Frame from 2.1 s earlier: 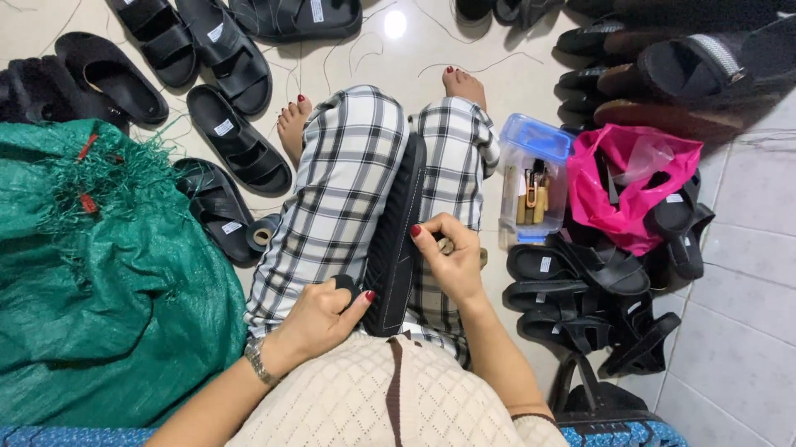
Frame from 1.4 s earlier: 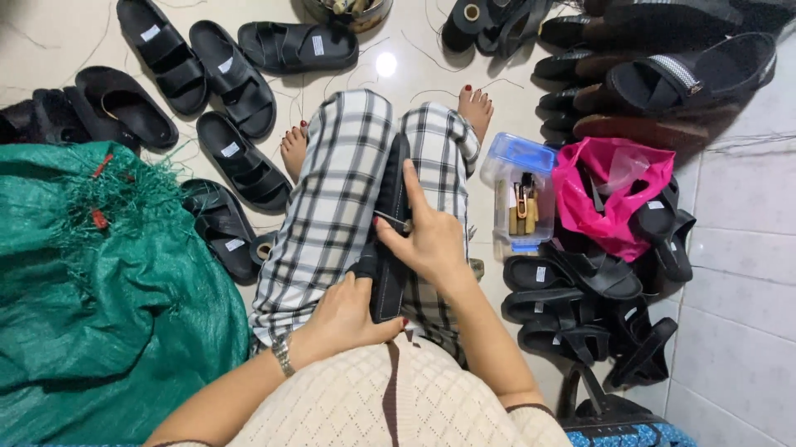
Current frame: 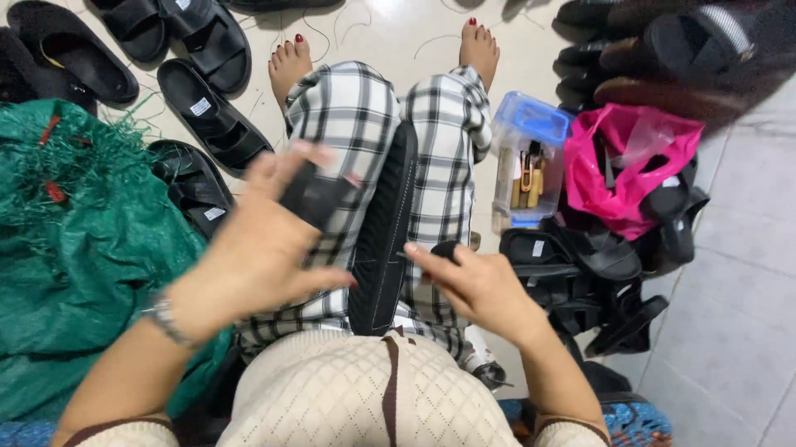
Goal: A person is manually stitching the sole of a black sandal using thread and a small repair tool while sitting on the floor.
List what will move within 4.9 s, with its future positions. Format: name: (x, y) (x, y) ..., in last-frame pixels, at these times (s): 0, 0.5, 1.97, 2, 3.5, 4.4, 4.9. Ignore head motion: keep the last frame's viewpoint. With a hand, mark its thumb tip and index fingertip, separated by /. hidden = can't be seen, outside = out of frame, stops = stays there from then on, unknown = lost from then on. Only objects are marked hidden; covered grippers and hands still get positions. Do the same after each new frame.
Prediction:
black sandal with stitched sole: (383, 230) (383, 230) (383, 230) (383, 230) (383, 230) (399, 227) (394, 220)
small stitching awl: (425, 261) (420, 255) (419, 250) (420, 249) (467, 275) (429, 270) (681, 264)
stitching thread: (379, 262) (379, 262) (371, 254) (372, 255) (372, 248) (410, 257) (402, 239)
left hand: (335, 278)/(343, 176) (146, 208)/(83, 198) (362, 260)/(345, 254) (359, 270)/(347, 262) (372, 283)/(354, 220) (404, 296)/(375, 245) (218, 198)/(187, 175)
right hand: (435, 274)/(415, 244) (434, 273)/(402, 246) (424, 262)/(417, 248) (423, 261)/(418, 248) (444, 288)/(442, 246) (440, 267)/(443, 267) (658, 246)/(688, 220)

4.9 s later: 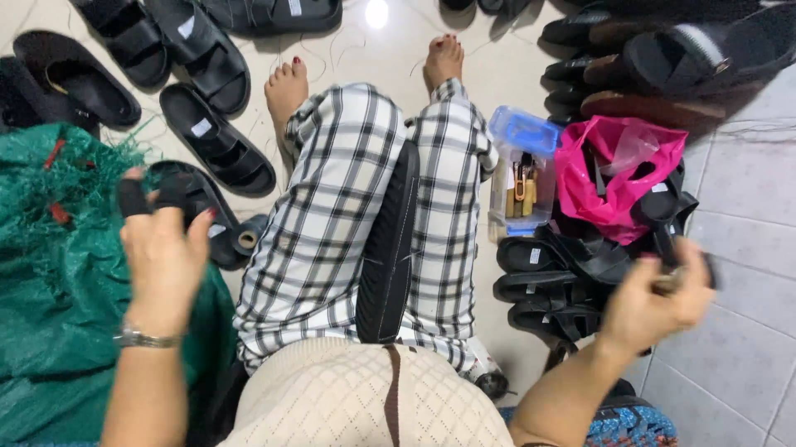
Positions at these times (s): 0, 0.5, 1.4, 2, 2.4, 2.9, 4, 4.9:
small stitching awl: (664, 282) (460, 279) (502, 249) (431, 269) (421, 276) (410, 270) (448, 289) (604, 253)
stitching thread: (398, 261) (397, 273) (395, 268) (375, 273) (375, 273) (375, 273) (382, 267) (390, 267)
left hand: (220, 223)/(190, 202) (370, 314)/(365, 320) (257, 258)/(235, 281) (370, 306)/(382, 209) (377, 309)/(388, 222) (371, 293)/(361, 249) (381, 305)/(353, 234) (233, 223)/(217, 227)
right hand: (642, 265)/(667, 240) (430, 282)/(425, 290) (472, 250)/(467, 224) (435, 285)/(406, 259) (437, 299)/(404, 263) (416, 280)/(409, 263) (418, 288)/(415, 277) (588, 232)/(593, 215)

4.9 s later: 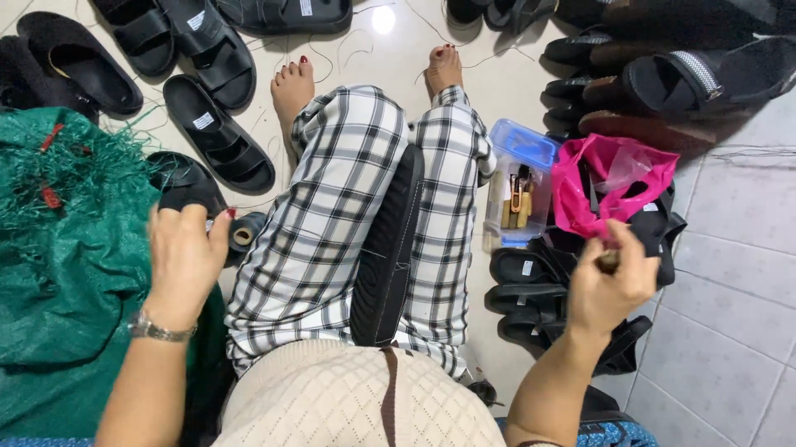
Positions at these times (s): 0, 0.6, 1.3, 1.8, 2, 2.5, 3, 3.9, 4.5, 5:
small stitching awl: (607, 260) (469, 265) (479, 237) (431, 264) (433, 261) (427, 270) (422, 258) (459, 288) (424, 282) (444, 271)
stitching thread: (396, 263) (405, 268) (414, 253) (379, 259) (379, 259) (379, 259) (379, 266) (386, 253) (404, 259) (409, 253)
left hand: (236, 211)/(220, 214) (371, 268)/(356, 280) (322, 295)/(313, 316) (370, 285)/(363, 187) (378, 293)/(390, 196) (378, 294)/(397, 214) (366, 293)/(369, 278) (389, 288)/(349, 214) (372, 263)/(375, 242) (377, 274)/(350, 266)
right hand: (592, 238)/(599, 222) (443, 275)/(443, 283) (454, 236)/(461, 222) (441, 276)/(413, 252) (439, 273)/(411, 249) (441, 295)/(411, 256) (434, 280)/(427, 262) (432, 285)/(435, 258) (437, 267)/(432, 263) (434, 271)/(434, 242)

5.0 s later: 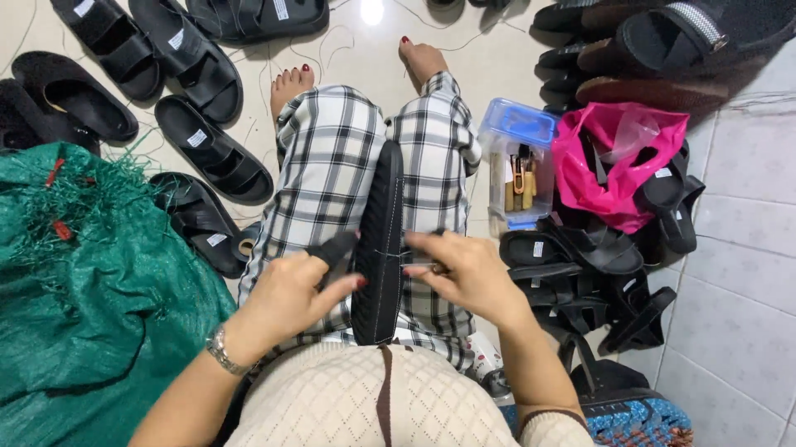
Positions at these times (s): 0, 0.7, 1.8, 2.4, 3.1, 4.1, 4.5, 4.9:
small stitching awl: (429, 267) (479, 201) (425, 257) (407, 251) (416, 262) (427, 271) (578, 234) (432, 263)
stitching thread: (388, 253) (395, 248) (365, 257) (365, 257) (373, 258) (398, 253) (389, 243) (395, 246)
left hand: (361, 277)/(335, 271) (337, 306)/(319, 322) (373, 290)/(379, 203) (365, 275)/(357, 224) (392, 276)/(362, 263) (391, 289)/(366, 232) (278, 236)/(272, 228) (372, 280)/(334, 287)
right hand: (420, 268)/(415, 239) (446, 196)/(444, 191) (439, 277)/(400, 242) (413, 256)/(398, 239) (435, 268)/(408, 250) (439, 271)/(440, 267) (557, 207)/(555, 200) (416, 259)/(409, 239)

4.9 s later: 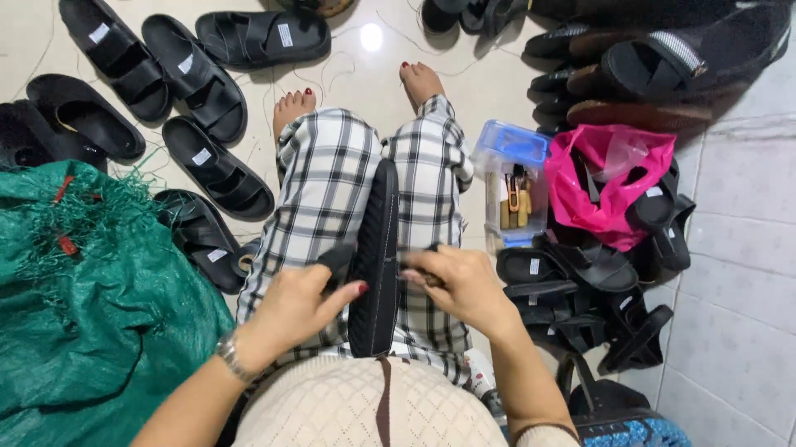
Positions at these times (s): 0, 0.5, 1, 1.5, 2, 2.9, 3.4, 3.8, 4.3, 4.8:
black sandal with stitched sole: (374, 258) (374, 258) (382, 247) (381, 241) (368, 258) (367, 258) (371, 257) (381, 253) (377, 252) (375, 254)
small stitching awl: (425, 277) (440, 235) (397, 226) (455, 219) (432, 276) (416, 273) (403, 261) (403, 260) (407, 277) (441, 290)
stitching thread: (388, 261) (387, 258) (372, 260) (356, 261) (356, 261) (356, 261) (361, 264) (365, 266) (370, 267) (373, 258)
left hand: (367, 294)/(330, 301) (366, 287)/(331, 300) (376, 315)/(352, 298) (358, 321)/(353, 296) (336, 283)/(320, 195) (369, 297)/(377, 223) (374, 291)/(376, 207) (349, 294)/(364, 277) (391, 292)/(354, 285) (379, 291)/(359, 233)
right hand: (411, 273)/(404, 253) (409, 228)/(407, 237) (370, 223)/(425, 155) (438, 230)/(445, 189) (439, 285)/(418, 253) (435, 299)/(394, 260) (405, 267)/(387, 252) (412, 272)/(411, 264) (432, 293)/(397, 269) (412, 278)/(408, 269)

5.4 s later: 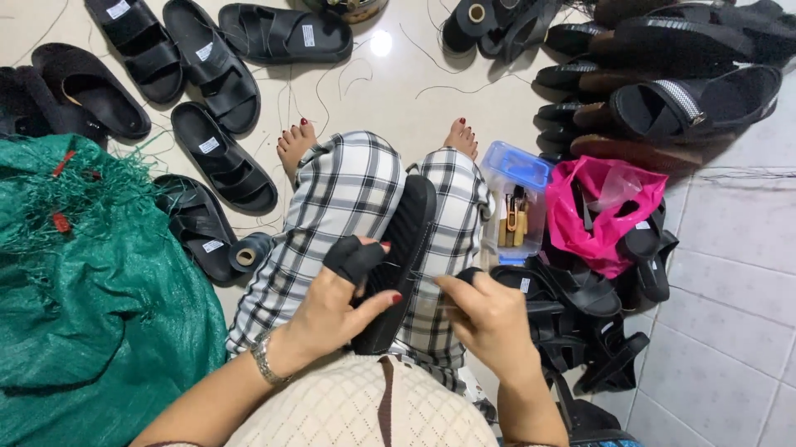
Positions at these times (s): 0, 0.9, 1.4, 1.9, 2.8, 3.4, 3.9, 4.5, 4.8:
small stitching awl: (445, 300) (472, 288) (467, 253) (439, 281) (425, 282) (424, 275) (414, 261) (416, 270) (418, 269)
stitching thread: (404, 269) (409, 277) (410, 272) (382, 274) (386, 273) (388, 272) (384, 263) (382, 269) (388, 267)
left hand: (394, 290)/(387, 245) (377, 325)/(376, 306) (334, 333)/(308, 351) (362, 301)/(367, 204) (388, 302)/(398, 219) (375, 306)/(347, 312) (366, 295)/(373, 285) (375, 279)/(374, 273) (390, 293)/(370, 288)
right hand: (453, 295)/(437, 280) (442, 300)/(440, 309) (443, 245)/(445, 242) (441, 294)/(415, 265) (439, 304)/(409, 268) (426, 287)/(420, 277) (423, 268)/(420, 261) (427, 278)/(412, 263) (425, 274)/(407, 259)

